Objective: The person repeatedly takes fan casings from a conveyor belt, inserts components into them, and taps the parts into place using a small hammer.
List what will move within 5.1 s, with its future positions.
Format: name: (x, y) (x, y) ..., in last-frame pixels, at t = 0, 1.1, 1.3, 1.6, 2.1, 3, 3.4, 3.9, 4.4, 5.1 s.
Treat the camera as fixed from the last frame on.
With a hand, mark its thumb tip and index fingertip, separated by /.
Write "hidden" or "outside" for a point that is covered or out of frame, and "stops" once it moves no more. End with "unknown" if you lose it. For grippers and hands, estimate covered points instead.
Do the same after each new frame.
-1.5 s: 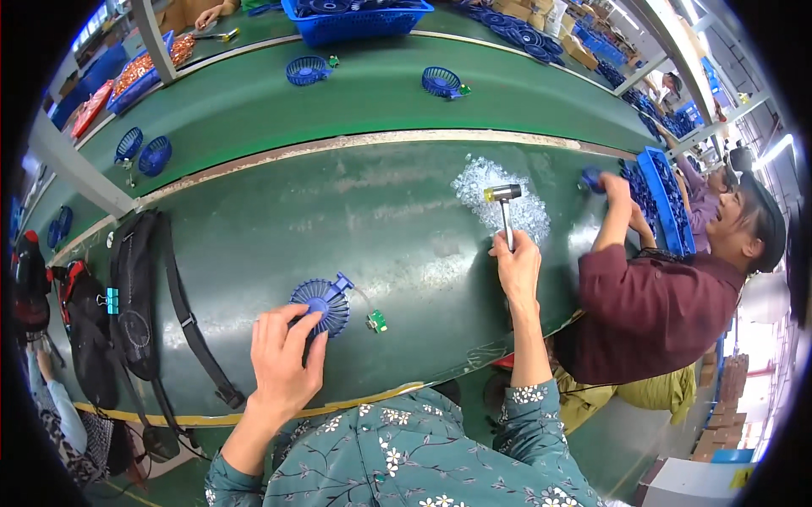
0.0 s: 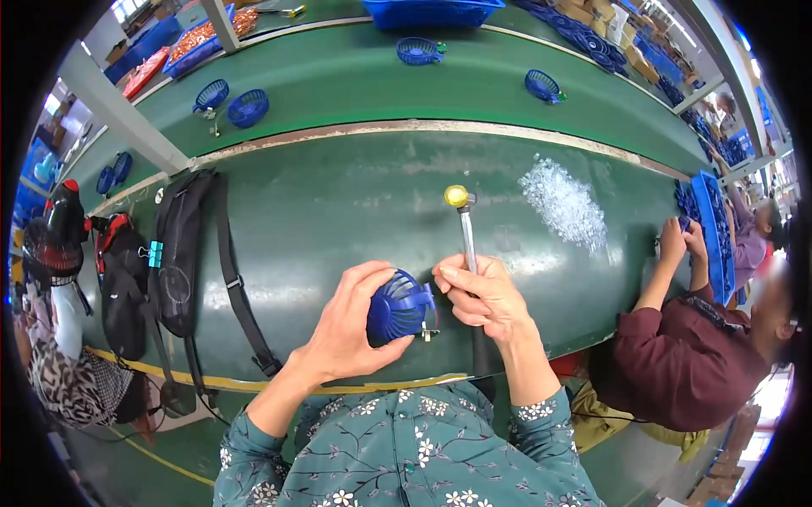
small hammer with yellow tip: (467, 236) (456, 253) (467, 237) (475, 233) (438, 265) (414, 240) (437, 219) (443, 204) (423, 197) (415, 266)
blue fan casing with circuit board: (400, 308) (391, 314) (388, 305) (355, 158) (448, 86) stops
blue fan casing with circuit board: (249, 108) (249, 108) (249, 108) (249, 108) (303, 103) (362, 294) (383, 274) (393, 266) (391, 265) (360, 253)
left hand: (402, 335)/(393, 271) (407, 338)/(387, 268) (399, 320)/(375, 260) (364, 178)/(351, 149) (306, 127)/(300, 110) (359, 269)/(379, 271) (331, 272)/(346, 275) (399, 327)/(408, 309) (394, 290)/(411, 294) (370, 278)/(388, 286)
right hand: (449, 267)/(437, 271) (429, 290)/(424, 277) (431, 276)/(424, 269) (440, 258)/(438, 253) (413, 292)/(408, 288) (407, 267)/(404, 271) (429, 235)/(428, 262) (435, 220)/(432, 249) (421, 216)/(426, 255) (412, 315)/(415, 291)

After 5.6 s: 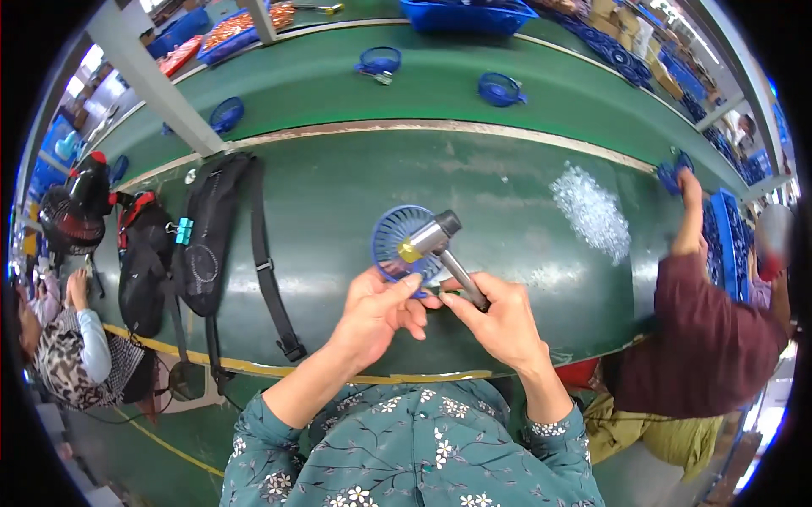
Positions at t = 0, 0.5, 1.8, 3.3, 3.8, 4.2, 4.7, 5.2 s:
small hammer with yellow tip: (452, 264) (409, 297) (508, 218) (475, 231) (488, 233) (472, 255) (512, 211) (527, 219)
blue fan casing with circuit board: (406, 243) (417, 254) (407, 262) (424, 293) (427, 294) (424, 291) (432, 214) (419, 82)
left hand: (414, 275)/(424, 274) (404, 268)/(422, 290) (416, 303)/(424, 282) (430, 325)/(417, 253) (433, 323)/(419, 253) (432, 319)/(415, 250) (431, 229)/(423, 202) (337, 123)/(338, 116)
right hand: (452, 300)/(454, 287) (432, 302)/(424, 285) (507, 239)/(511, 238) (461, 255)/(447, 265) (468, 264)/(452, 264) (452, 278)/(455, 264) (487, 238)/(488, 229) (501, 241)/(498, 236)

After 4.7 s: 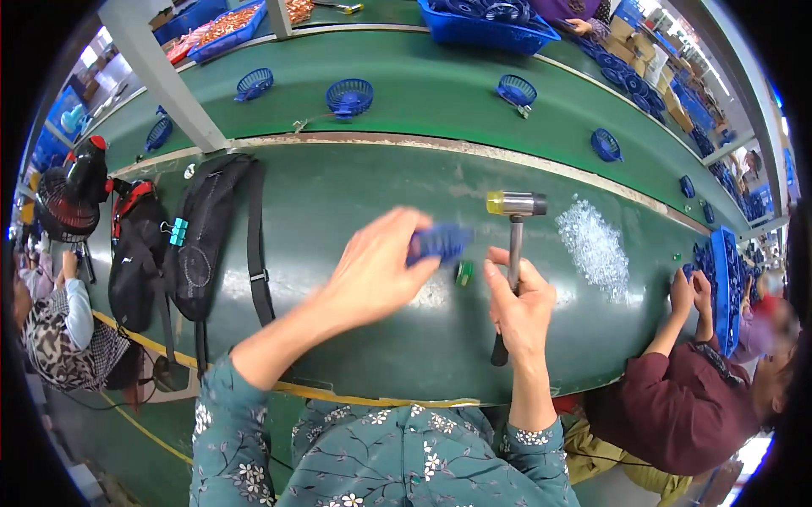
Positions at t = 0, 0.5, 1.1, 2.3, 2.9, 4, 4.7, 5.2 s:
small hammer with yellow tip: (515, 243) (530, 253) (466, 232) (443, 231) (427, 297) (401, 324) (463, 260) (482, 294)
blue fan casing with circuit board: (436, 245) (435, 100) stops
blue fan casing with circuit board: (349, 98) (349, 98) (370, 258) (412, 289) (407, 273) (422, 301) (427, 299) (433, 299)
left hand: (433, 257)/(426, 228) (342, 131)/(343, 123) (370, 320)/(374, 318) (417, 302)/(427, 301) (402, 295)/(406, 283) (403, 303)/(412, 319) (429, 334)/(437, 311) (428, 332)/(437, 311)
right hand: (488, 269)/(490, 259) (501, 273)/(499, 267) (451, 247)/(448, 256) (438, 259)/(446, 251) (436, 338)/(432, 318) (423, 337)/(422, 322) (463, 281)/(476, 289) (493, 323)/(499, 312)

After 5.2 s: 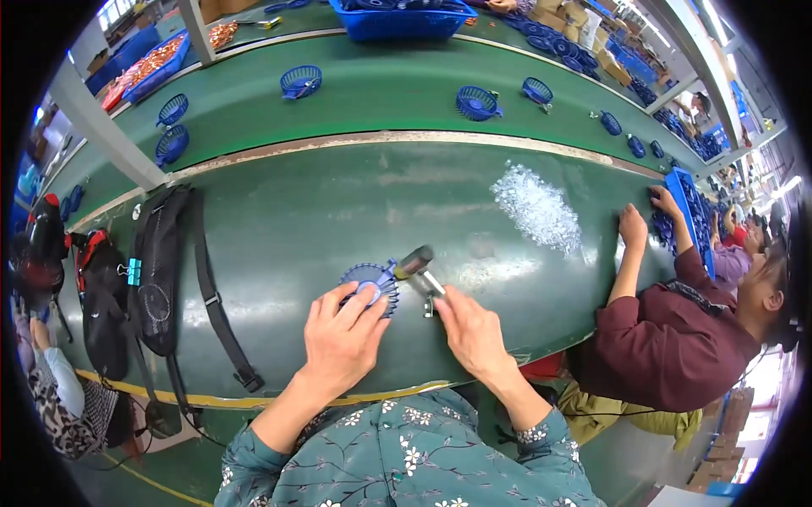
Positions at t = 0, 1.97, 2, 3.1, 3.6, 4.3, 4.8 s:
small hammer with yellow tip: (428, 278) (422, 255) (421, 255) (462, 232) (475, 238) (365, 232) (355, 232)
blue fan casing with circuit board: (369, 290) (349, 334) (348, 335) (369, 305) (326, 102) stops
blue fan casing with circuit board: (171, 144) (171, 144) (171, 144) (171, 144) (171, 144) (300, 285) (312, 290)
left hand: (379, 324)/(382, 302) (377, 346)/(360, 285) (377, 346)/(360, 285) (383, 304)/(360, 261) (253, 148)/(245, 141) (335, 346)/(335, 339) (315, 293)/(329, 299)
right hand: (444, 304)/(448, 292) (411, 276)/(400, 289) (410, 275)/(399, 289) (427, 261)/(426, 257) (446, 258)/(444, 259) (357, 252)/(364, 258) (360, 259)/(367, 262)

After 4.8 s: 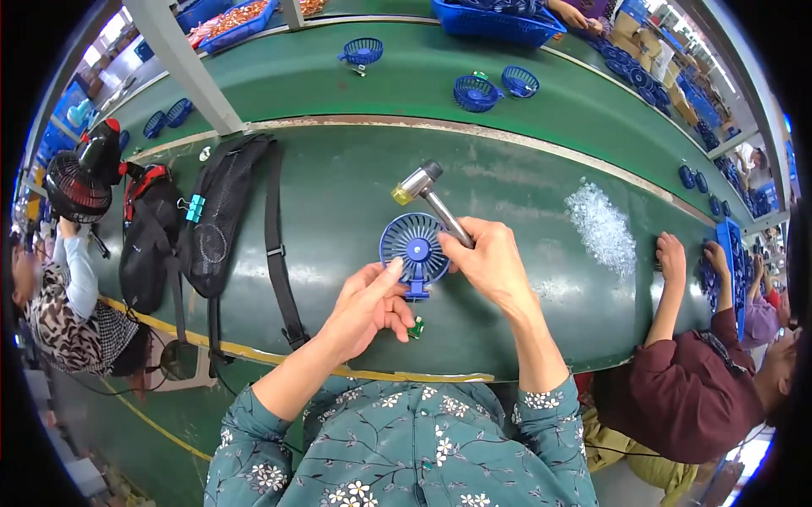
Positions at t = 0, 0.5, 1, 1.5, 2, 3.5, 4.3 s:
small hammer with yellow tip: (441, 212) (449, 195) (452, 254) (452, 257) (463, 261) (497, 250) (555, 193)
blue fan casing with circuit board: (415, 250) (438, 239) (409, 219) (414, 223) (389, 245) (440, 239) (450, 262)
left hand: (393, 261)/(400, 272) (434, 264)/(449, 269) (419, 254)/(430, 259) (416, 259)/(418, 244) (429, 263)/(432, 262) (439, 295)/(450, 284) (414, 288)/(414, 260)
right hand: (443, 238)/(447, 243) (459, 220)/(466, 226) (441, 274)/(436, 272) (455, 292)/(457, 274) (454, 297)/(453, 282) (511, 277)/(516, 254) (557, 215)/(563, 218)

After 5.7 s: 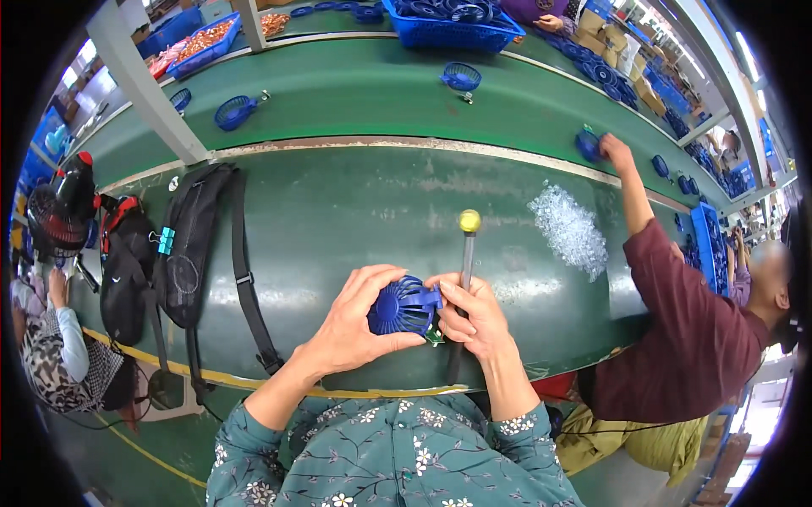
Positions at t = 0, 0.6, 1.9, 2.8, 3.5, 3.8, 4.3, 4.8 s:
small hammer with yellow tip: (467, 257) (482, 243) (463, 222) (457, 215) (426, 265) (416, 278) (416, 280) (370, 310)
blue fan casing with circuit board: (402, 309) (399, 291) (453, 91) stops
blue fan casing with circuit board: (235, 112) (235, 112) (339, 203) (397, 246) (369, 229) (377, 235) (389, 251) (393, 265)
left hand: (417, 342)/(403, 274) (406, 299)/(387, 254) (330, 244)/(334, 233) (388, 267)/(414, 272) (364, 251)/(392, 258) (373, 261)/(388, 259) (383, 273)/(390, 276) (375, 263)/(394, 300)
right hand: (446, 282)/(428, 286) (451, 269)/(448, 264) (439, 244)/(428, 237) (430, 241)/(425, 239) (407, 302)/(411, 292) (421, 312)/(426, 294) (412, 310)/(418, 295) (397, 314)/(393, 295)

